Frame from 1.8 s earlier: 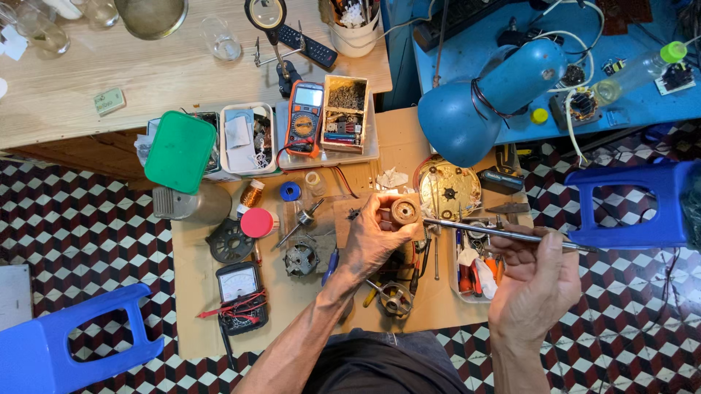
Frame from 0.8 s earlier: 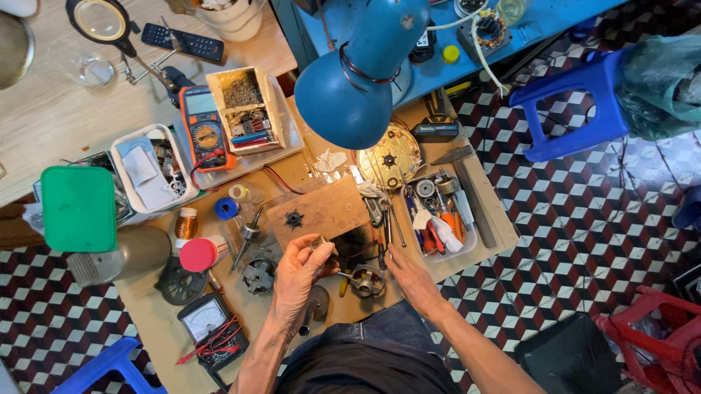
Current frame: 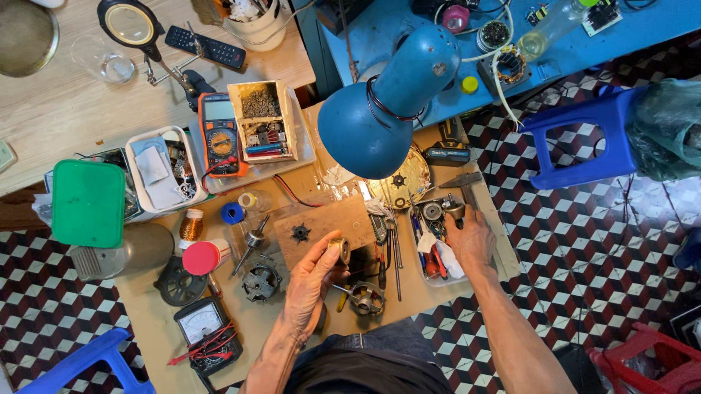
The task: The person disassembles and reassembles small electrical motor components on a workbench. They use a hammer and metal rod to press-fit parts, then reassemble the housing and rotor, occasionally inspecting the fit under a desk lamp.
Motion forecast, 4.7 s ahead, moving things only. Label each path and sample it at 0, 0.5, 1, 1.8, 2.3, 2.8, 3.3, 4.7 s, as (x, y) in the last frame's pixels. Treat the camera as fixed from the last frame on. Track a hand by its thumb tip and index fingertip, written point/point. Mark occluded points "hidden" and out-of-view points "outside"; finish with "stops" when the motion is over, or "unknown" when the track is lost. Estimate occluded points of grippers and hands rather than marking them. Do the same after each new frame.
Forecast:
copper-colored cylindrical rotor core: (341, 251) (336, 252) (345, 237) (328, 201) (328, 196) (349, 183) (347, 184) (320, 198)
silver rotor with long shaft: (453, 209) (454, 210) (461, 210) (355, 194) (354, 189) (382, 192) (381, 193) (344, 184)
left hand: (333, 251)/(340, 234) (327, 250)/(337, 237) (335, 237)/(350, 224) (345, 209)/(337, 188) (346, 202)/(337, 181) (366, 190)/(359, 169) (368, 191)/(359, 171) (336, 199)/(323, 183)
right hand: (446, 215)/(464, 207) (443, 214)/(467, 203) (459, 211)/(461, 204) (368, 190)/(354, 186) (365, 183)/(353, 179) (391, 179)/(380, 168) (390, 178)/(379, 169) (349, 179)/(347, 166)

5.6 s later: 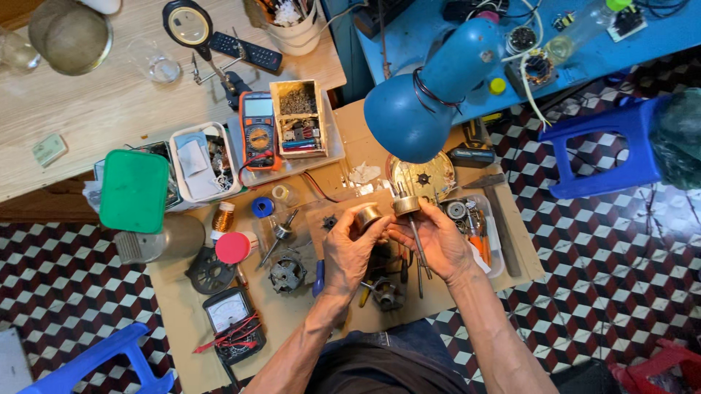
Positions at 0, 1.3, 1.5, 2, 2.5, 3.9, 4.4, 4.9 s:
copper-colored cylindrical rotor core: (367, 218) (485, 222) hidden hidden hidden hidden hidden hidden
silver rotor with long shaft: (406, 206) (526, 210) (496, 202) (406, 180) (388, 170) (400, 171) stops
left hand: (386, 220)/(378, 208) (492, 219)/(476, 214) (483, 226)/(471, 213) (394, 194)/(392, 180) (378, 177)/(379, 171) (386, 180)/(389, 170) stops
right hand: (424, 201)/(401, 202) (544, 203)/(516, 214) (513, 193)/(488, 204) (419, 169)/(397, 172) (397, 163)/(384, 163) (415, 161)/(390, 169) stops

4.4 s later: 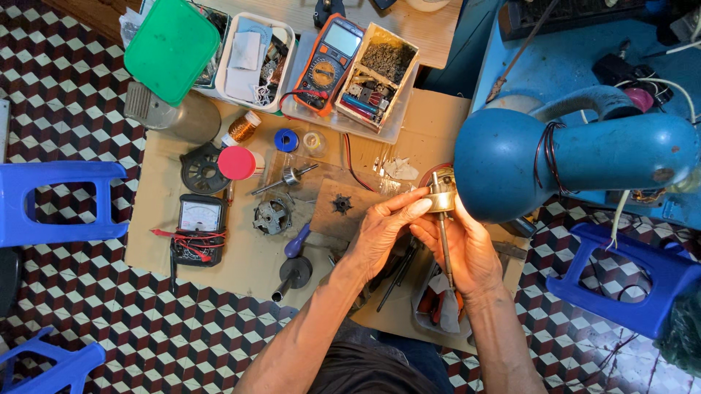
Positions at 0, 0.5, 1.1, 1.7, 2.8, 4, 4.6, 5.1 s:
silver rotor with long shaft: (440, 202) (440, 205) (446, 210) (437, 204) (434, 202) (430, 189) (428, 191) (432, 194)
left hand: (420, 205)/(429, 193) (425, 209)/(430, 195) (441, 213)/(443, 192) (428, 208)/(437, 190) (425, 208)/(430, 191) (413, 195)/(428, 176) (412, 197)/(428, 177) (417, 200)/(432, 181)
right hand: (460, 199)/(434, 189) (458, 203)/(439, 192) (467, 211)/(450, 192) (455, 206)/(438, 195) (455, 204)/(435, 195) (442, 231)/(420, 234) (434, 235)/(421, 232) (435, 238)/(427, 231)

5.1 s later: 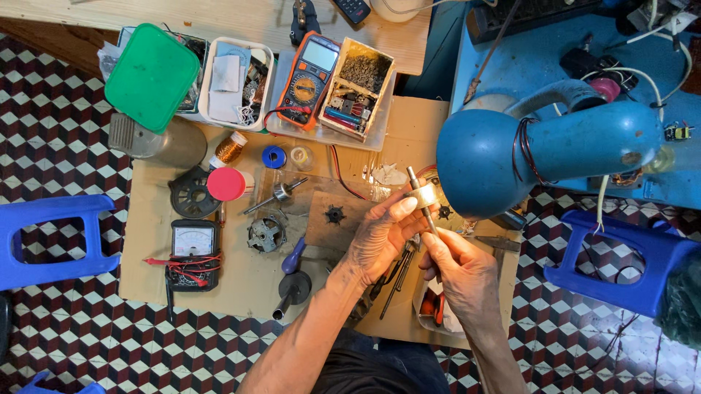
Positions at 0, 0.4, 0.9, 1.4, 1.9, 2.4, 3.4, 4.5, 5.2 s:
silver rotor with long shaft: (422, 197) (430, 197) (429, 200) (420, 204) (421, 208) (417, 206) (417, 208) (408, 212) (414, 232)
left hand: (407, 204)/(420, 184) (415, 204)/(429, 187) (413, 209)/(427, 189) (406, 210)/(422, 189) (407, 213)/(425, 188) (410, 211)/(421, 187) (414, 223)/(422, 190) (393, 192)/(407, 193) (394, 217)/(416, 207)
right hand: (429, 239)/(421, 233) (436, 242)/(430, 231) (438, 244)/(437, 230) (439, 237)/(419, 246) (439, 241)/(422, 243) (432, 239)/(427, 234) (434, 241)/(433, 233) (431, 241)/(437, 231) (433, 265)/(439, 253)

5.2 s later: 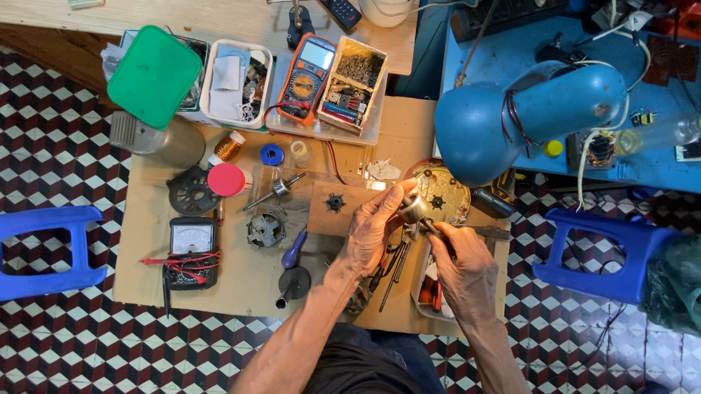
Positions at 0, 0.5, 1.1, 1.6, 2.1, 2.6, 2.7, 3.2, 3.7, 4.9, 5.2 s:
silver rotor with long shaft: (413, 208) (444, 282) (350, 321) (322, 305) (330, 299) (346, 283) (349, 279) (350, 248) (398, 270) (441, 277) (380, 258)
left hand: (394, 192)/(414, 186) (440, 315)/(430, 253) (331, 318)/(347, 305) (302, 295)/(329, 282) (321, 283)/(331, 284) (337, 270)/(355, 267) (332, 268)/(356, 263) (337, 235)/(351, 237) (339, 189)/(350, 188) (452, 192)/(461, 182) (365, 271)/(374, 246)
right hand: (433, 239)/(437, 227) (443, 308)/(436, 295) (374, 355)/(374, 333) (327, 318)/(318, 328) (328, 325)/(334, 315) (348, 300)/(344, 305) (352, 296)/(344, 295) (356, 276)/(347, 276) (398, 294)/(388, 307) (435, 298)/(425, 304) (383, 283)/(374, 287)

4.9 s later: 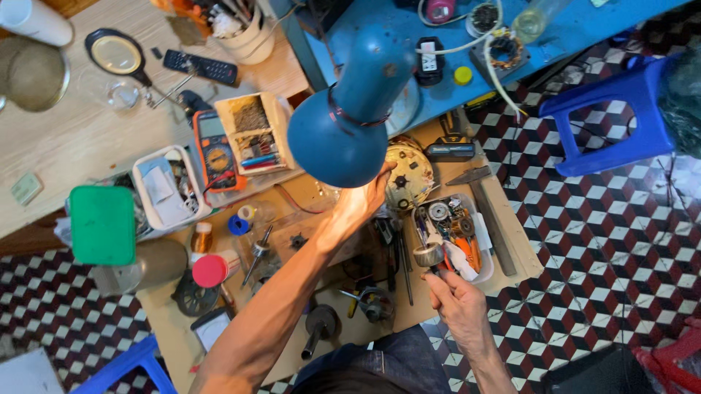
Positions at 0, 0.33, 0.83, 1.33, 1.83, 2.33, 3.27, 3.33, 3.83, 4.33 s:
silver rotor with long shaft: (428, 255) (351, 276) (232, 381) outside (284, 380) (303, 363) (306, 249) stops
left hand: (389, 174)/(393, 160) (335, 300)/(341, 268) outside/(226, 372) outside/(243, 387) outside/(273, 371) (312, 369)/(299, 347) (320, 275)/(310, 229) (314, 275)/(304, 231) (330, 269)/(310, 232) (332, 268)/(301, 234)
right hand: (432, 278)/(427, 288) (368, 296)/(365, 303) (317, 337)/(313, 326) (330, 351)/(322, 329) (307, 365)/(299, 337) (297, 362)/(286, 346) (321, 241)/(318, 236) (317, 239)/(317, 235) (482, 219)/(501, 209) (474, 203)/(491, 201)

